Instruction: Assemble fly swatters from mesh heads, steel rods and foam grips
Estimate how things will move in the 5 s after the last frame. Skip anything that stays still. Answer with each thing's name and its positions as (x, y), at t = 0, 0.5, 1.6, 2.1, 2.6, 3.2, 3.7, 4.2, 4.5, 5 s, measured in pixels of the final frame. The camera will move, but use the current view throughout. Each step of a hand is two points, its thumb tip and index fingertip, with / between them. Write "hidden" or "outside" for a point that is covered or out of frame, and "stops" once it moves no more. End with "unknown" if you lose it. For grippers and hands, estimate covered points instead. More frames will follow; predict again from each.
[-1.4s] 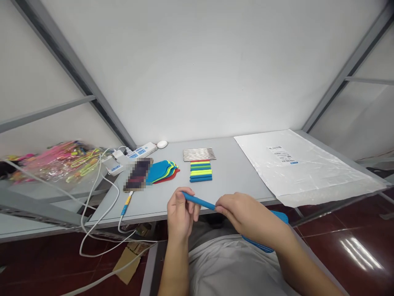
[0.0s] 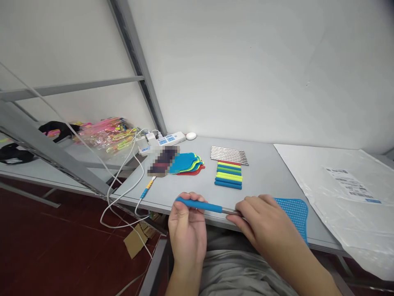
blue mesh swatter head: (292, 215) (274, 219) (268, 225) (260, 225) (257, 219) (258, 208) (256, 219) (249, 284) stops
steel rod: (230, 212) (232, 209) (227, 218) (222, 228) (212, 214) (217, 205) (230, 205) (252, 205) (249, 203) (302, 222)
blue foam grip: (199, 205) (196, 202) (187, 214) (181, 234) (179, 214) (186, 203) (196, 207) (216, 225) (209, 203) (298, 194)
left hand: (174, 201)/(184, 197) (182, 199)/(189, 195) (243, 223)/(246, 222) (240, 221)/(231, 240) (230, 207)/(222, 227) (233, 201)/(228, 219) (246, 198)/(246, 218) (265, 191)/(276, 203) (264, 199)/(271, 210) (317, 265)/(307, 246)
right hand: (232, 216)/(240, 218) (279, 210)/(277, 197) (284, 216)/(275, 210) (279, 216)/(267, 197) (301, 214)/(303, 223) (294, 214)/(296, 207) (285, 220)/(283, 228) (271, 200)/(268, 205) (276, 204)/(274, 204) (305, 219)/(292, 219)

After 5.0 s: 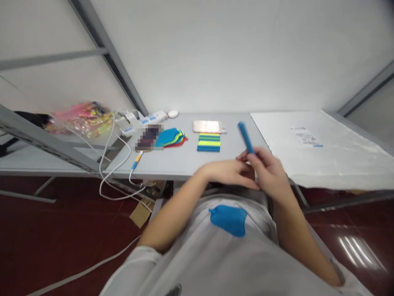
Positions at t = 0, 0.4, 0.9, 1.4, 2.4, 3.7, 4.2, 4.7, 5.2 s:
blue mesh swatter head: (229, 220) (235, 217) (239, 218) (216, 157) (179, 130) (162, 136) (170, 131) (171, 126) (167, 135)
steel rod: (251, 159) (287, 162) (286, 167) (290, 165) hidden hidden hidden (270, 163) hidden
blue foam grip: (246, 138) (304, 119) (298, 125) (306, 124) (192, 115) (182, 109) (248, 123) (279, 133) (241, 155)
left hand: (256, 181)/(251, 171) (234, 213)/(239, 207) (234, 228)/(235, 212) (206, 160)/(195, 139) (157, 148)/(163, 156) (176, 151)/(170, 138) (181, 139)/(178, 130) (186, 137)/(182, 128) (213, 159)/(218, 149)
right hand: (249, 154)/(242, 157) (296, 144)/(281, 146) (289, 149)/(282, 149) (296, 147)/(288, 147) (180, 137)/(188, 137) (186, 117)/(191, 125) (241, 135)/(238, 141) (274, 140)/(266, 146) (246, 163)/(238, 161)

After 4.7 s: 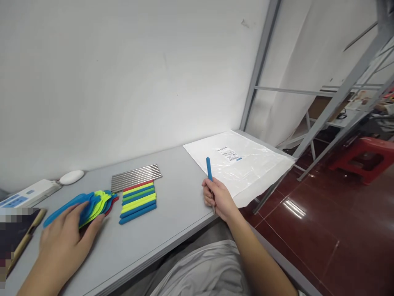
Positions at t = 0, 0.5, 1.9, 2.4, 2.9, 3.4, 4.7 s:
blue mesh swatter head: (69, 208) (58, 229) stops
blue foam grip: (209, 169) (181, 213) (159, 223) (161, 226) (158, 222) (125, 235) (130, 219)
left hand: (101, 215)/(91, 204) (143, 243)/(143, 229) (150, 227)/(152, 227) (149, 230)/(147, 242) (152, 228)/(154, 220) (173, 195)/(161, 187) (122, 225)/(122, 235)
right hand: (207, 178)/(204, 185) (187, 223)/(180, 221) (179, 219)/(179, 223) (177, 220)/(179, 227) (173, 222)/(177, 229) (152, 190)/(160, 199) unknown

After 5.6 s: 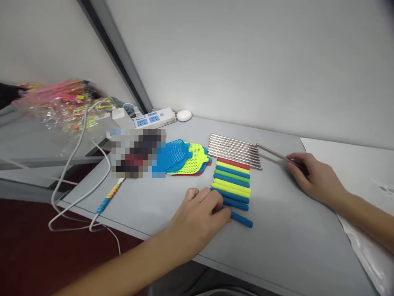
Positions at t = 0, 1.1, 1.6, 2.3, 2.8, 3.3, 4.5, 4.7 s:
steel rod: (277, 155) (280, 152) (250, 144) (229, 139) (225, 138) (226, 143) (234, 135) (234, 135)
blue foam grip: (236, 217) (227, 207) (225, 211) hidden hidden hidden (225, 206) (225, 206)
left hand: (222, 213)/(225, 215) (217, 206)/(217, 181) (220, 209)/(217, 184) unknown
right hand: (289, 166)/(287, 159) (295, 161)/(289, 157) (264, 147)/(260, 147) (230, 134)/(229, 138) (205, 133)/(201, 129) (208, 135)/(205, 138) (288, 131)/(276, 122) (286, 132)/(276, 123)

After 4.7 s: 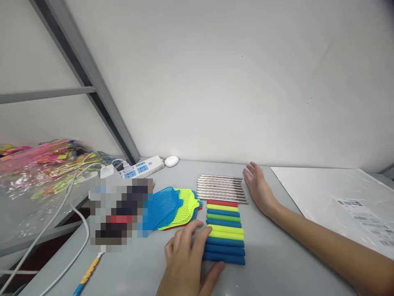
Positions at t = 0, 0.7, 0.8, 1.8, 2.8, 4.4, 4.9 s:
left hand: (211, 257)/(211, 230) (211, 255)/(210, 229) (211, 254)/(209, 228) (214, 255)/(212, 229) (215, 255)/(212, 230) (216, 259)/(214, 231) (225, 280)/(231, 259)
right hand: (260, 170)/(251, 161) (259, 165)/(250, 159) (259, 164)/(249, 158) (258, 162)/(249, 159) (260, 168)/(251, 163) (272, 179)/(264, 171) outside/(273, 233)

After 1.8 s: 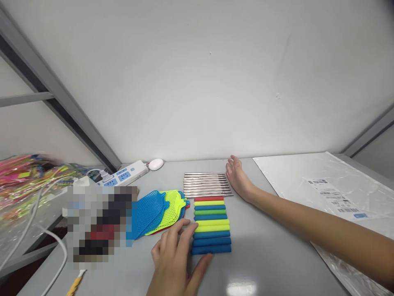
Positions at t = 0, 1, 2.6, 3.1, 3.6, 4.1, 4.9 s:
left hand: (202, 250)/(198, 226) (203, 250)/(198, 227) (203, 254)/(200, 228) (211, 271)/(216, 251) (190, 283)/(183, 249) (200, 283)/(184, 239) (203, 285)/(186, 241)
right hand: (238, 157)/(231, 155) (239, 162)/(234, 158) (251, 171)/(245, 164) (261, 279)/(254, 219) (255, 283)/(252, 230) (256, 283)/(253, 230) (226, 294)/(239, 218)

